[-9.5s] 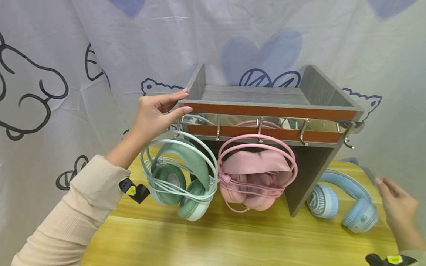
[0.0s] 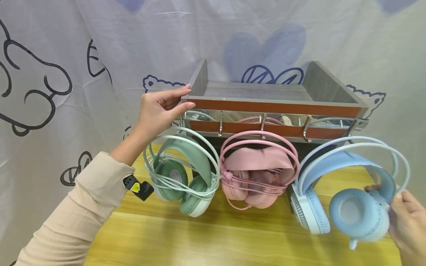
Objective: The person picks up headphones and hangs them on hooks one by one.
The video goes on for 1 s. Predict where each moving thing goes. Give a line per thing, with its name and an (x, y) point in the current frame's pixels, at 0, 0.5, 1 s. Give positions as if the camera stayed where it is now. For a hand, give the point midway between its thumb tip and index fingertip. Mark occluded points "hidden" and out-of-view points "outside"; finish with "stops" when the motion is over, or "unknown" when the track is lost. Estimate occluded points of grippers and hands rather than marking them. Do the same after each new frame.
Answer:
light blue headphones: (347, 188) (343, 181) (336, 176)
right hand: (377, 185) (369, 178) (388, 176)

